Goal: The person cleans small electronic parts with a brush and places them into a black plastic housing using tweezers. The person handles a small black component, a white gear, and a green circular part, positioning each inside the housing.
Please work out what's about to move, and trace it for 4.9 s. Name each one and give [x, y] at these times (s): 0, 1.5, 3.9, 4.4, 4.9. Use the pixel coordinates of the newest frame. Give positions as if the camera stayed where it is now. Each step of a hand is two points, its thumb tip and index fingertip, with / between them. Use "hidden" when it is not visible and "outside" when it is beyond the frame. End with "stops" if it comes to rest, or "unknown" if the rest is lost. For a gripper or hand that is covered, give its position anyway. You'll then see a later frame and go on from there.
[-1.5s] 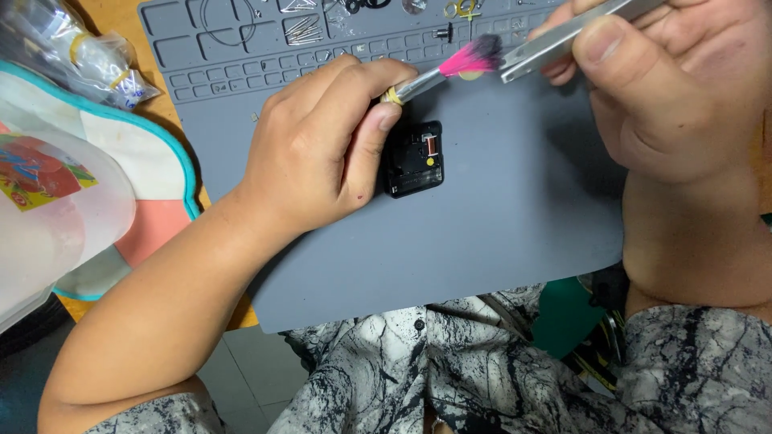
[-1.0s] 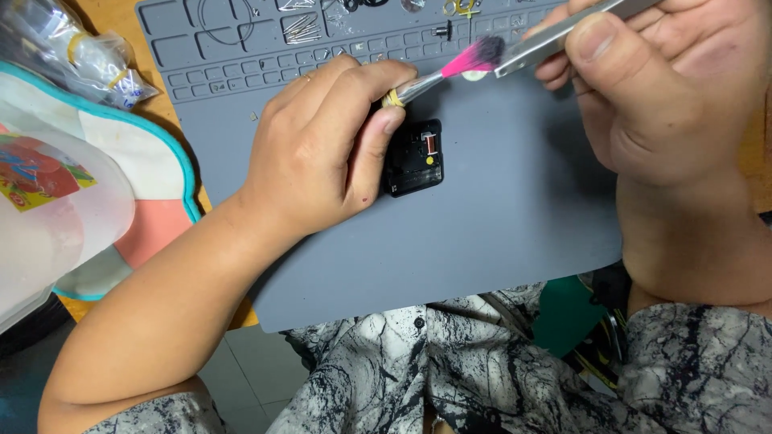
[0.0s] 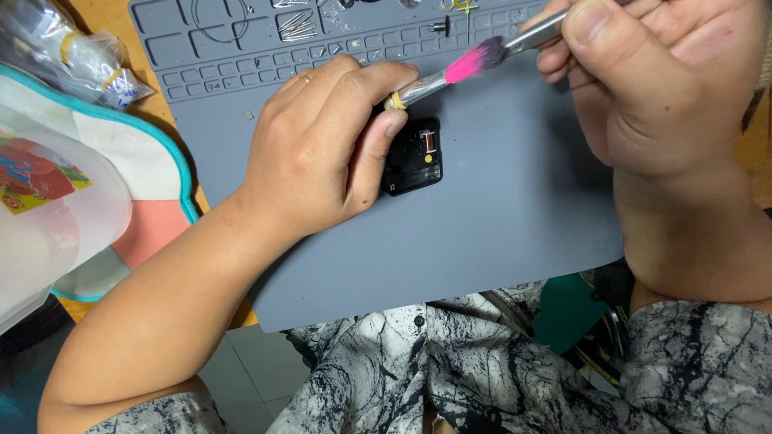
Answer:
pink-bristled brush: [397, 100] [397, 107] [423, 231] stops
metal tweezers: [564, 22] [555, 26] [550, 65] [529, 79] [528, 79]
black plastic clock housing: [414, 157] [414, 157] [425, 140] [432, 136] [438, 134]
flat green gear: hidden hidden [491, 95] [455, 136] [455, 141]
left hand: [390, 108]/[405, 83] [400, 113]/[406, 91] [442, 179]/[428, 118] [449, 183]/[418, 143] [450, 180]/[416, 153]
right hand: [580, 8]/[563, 44] [561, 17]/[545, 64] [567, 65]/[531, 79] [530, 78]/[515, 84] [495, 96]/[497, 88]

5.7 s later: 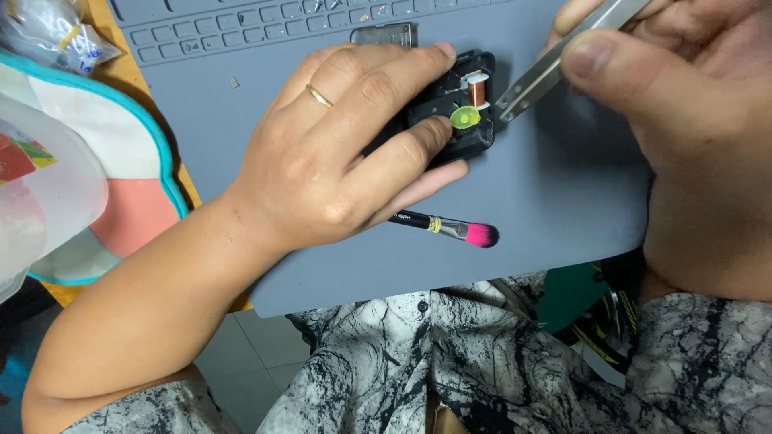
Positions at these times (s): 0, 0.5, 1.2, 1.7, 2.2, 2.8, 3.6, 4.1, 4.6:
metal tweezers: [579, 42] [631, 103] [640, 59] [652, 64] [649, 63] [544, 93] [539, 30] hidden hidden
black plastic clock housing: [449, 108] [448, 110] [446, 111] [448, 124] [444, 127] [449, 130] [435, 119] [428, 126] [428, 126]
flat green gear: [464, 117] [462, 110] [462, 113] [466, 124] [465, 137] [464, 128] [447, 116] [444, 124] [444, 124]
left hand: [464, 164]/[430, 119] [468, 169]/[423, 122] [467, 174]/[423, 123] [470, 183]/[422, 134] [465, 186]/[456, 116] [464, 182]/[462, 92] [439, 155]/[463, 48] [430, 154]/[468, 52] [449, 185]/[461, 51]
right hand: [559, 75]/[558, 52] [547, 138]/[563, 85] [591, 84]/[610, 45] [593, 89]/[611, 34] [590, 90]/[610, 40] [552, 126]/[574, 102] [540, 77]/[575, 54] unknown

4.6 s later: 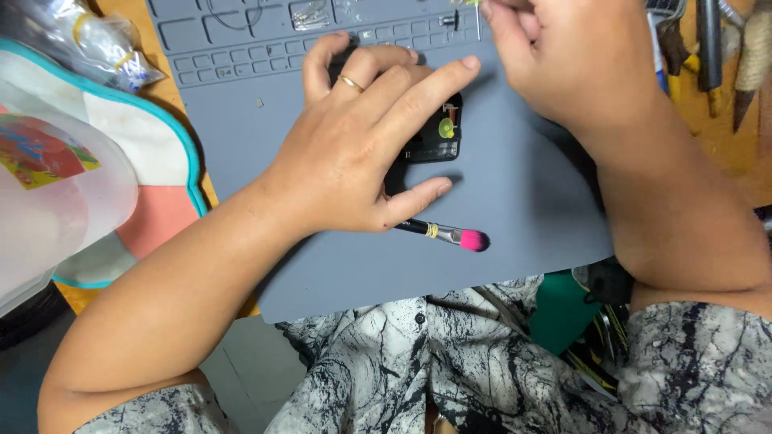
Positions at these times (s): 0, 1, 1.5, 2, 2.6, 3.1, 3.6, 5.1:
pink-bristled brush: [428, 229] [428, 229] [428, 229] [423, 233] [554, 0] [510, 72] [501, 96] [558, 44]
metal tweezers: hidden [529, 126] [540, 32] [531, 115] stops
green gear with metal shaft: [473, 4] [465, 64] [427, 23] [441, 37] [469, 70] [448, 40] [456, 50] [453, 115]
left hand: [455, 178]/[465, 67] [448, 115]/[444, 111] [401, 64]/[406, 67] [410, 64]/[414, 67] [427, 78]/[426, 88] [410, 64]/[409, 70] [416, 75]/[409, 67] [410, 101]/[417, 100]
right hand: [498, 3]/[525, 27] [476, 71]/[484, 66] [541, 53]/[551, 35] [441, 246]/[441, 226] outside [490, 72]/[530, 50] [488, 118]/[512, 86] [565, 66]/[572, 20]

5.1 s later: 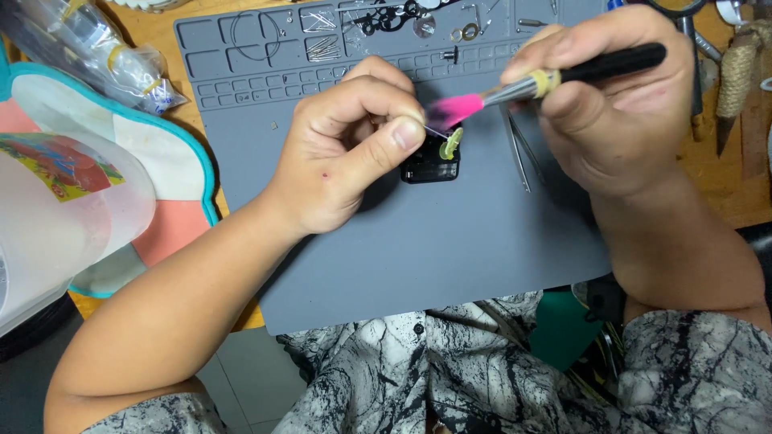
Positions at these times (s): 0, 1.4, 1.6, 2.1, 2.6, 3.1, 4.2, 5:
pink-bristled brush: [545, 81] [524, 104] stops
black plastic clock housing: [431, 156] [431, 156] [431, 156] [431, 156] [449, 136] [451, 133] [452, 135] [442, 139]
flat green gear: [449, 150] [449, 150] [449, 150] [449, 150] [464, 135] [467, 130] [468, 132] [454, 136]
green gear with metal shaft: [452, 142] [446, 152] [451, 165] [513, 100] [481, 143] [483, 144] [457, 137] [442, 140]
left hand: [414, 130]/[420, 128] [413, 129]/[423, 132] [424, 143]/[434, 139] [443, 213]/[459, 98] [450, 168]/[449, 100] [450, 161]/[454, 95] [454, 166]/[451, 88] [355, 105]/[341, 49]
right hand: [551, 101]/[557, 61] [454, 185]/[499, 96] [435, 165]/[457, 156] [500, 120]/[513, 78] [483, 160]/[484, 132] [485, 159]/[488, 130] [493, 168]/[503, 112] [454, 172]/[443, 108]

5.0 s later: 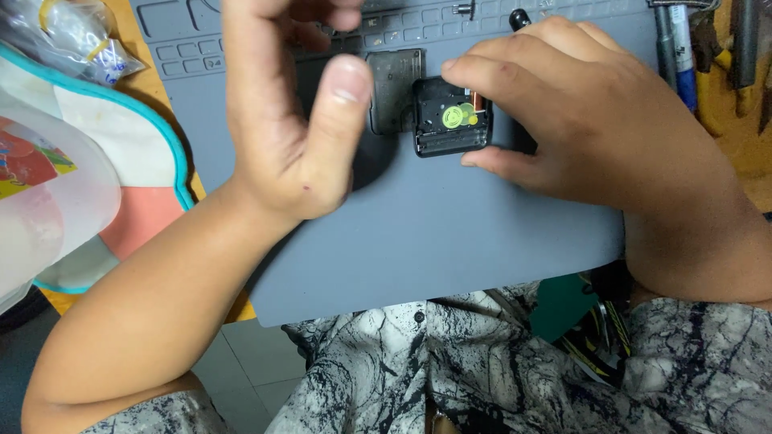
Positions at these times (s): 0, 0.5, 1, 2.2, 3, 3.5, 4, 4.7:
pink-bristled brush: [521, 24] [521, 24] [521, 24] [521, 24] [521, 24] [521, 24] [583, 81] [625, 141]
white gear: hidden hidden hidden outside hidden hidden hidden [566, 120]
left hand: [349, 75]/outside [354, 55]/outside [259, 38]/outside [347, 65]/[314, 9] [379, 53]/[379, 25] [456, 86]/[445, 44] outside [531, 123]/[536, 106]
right hand: [466, 156]/[456, 78] [465, 164]/[454, 78] [588, 27]/[592, 8] [555, 64]/[555, 12] [558, 66]/[556, 4] [560, 69]/[550, 9] [557, 70]/[547, 4] [558, 122]/[558, 101]

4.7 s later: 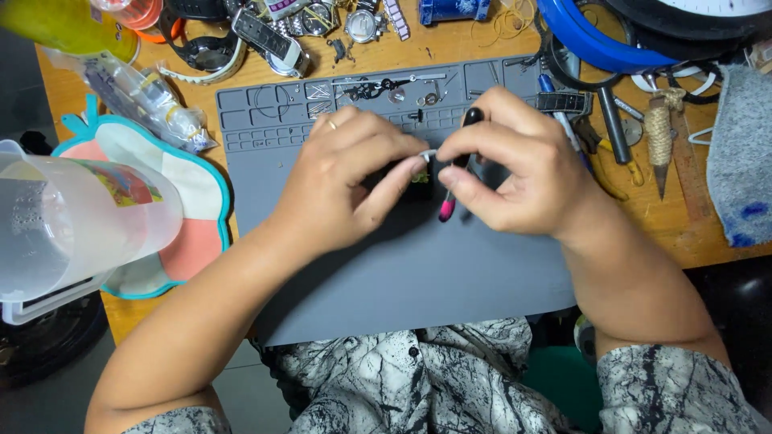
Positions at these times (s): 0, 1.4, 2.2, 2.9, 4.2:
pink-bristled brush: [458, 165] [480, 149] [472, 137] [466, 157] [476, 121]
white gear: [427, 154] [386, 134] [385, 131] [387, 143] [389, 137]
left hand: [420, 161]/[425, 153] [396, 140]/[391, 128] [391, 136]/[388, 128] [392, 149]/[387, 141] [391, 150]/[405, 126]
right hand: [446, 164]/[445, 153] [488, 167]/[506, 137] [479, 153]/[496, 135] [482, 164]/[497, 131] [496, 130]/[508, 104]

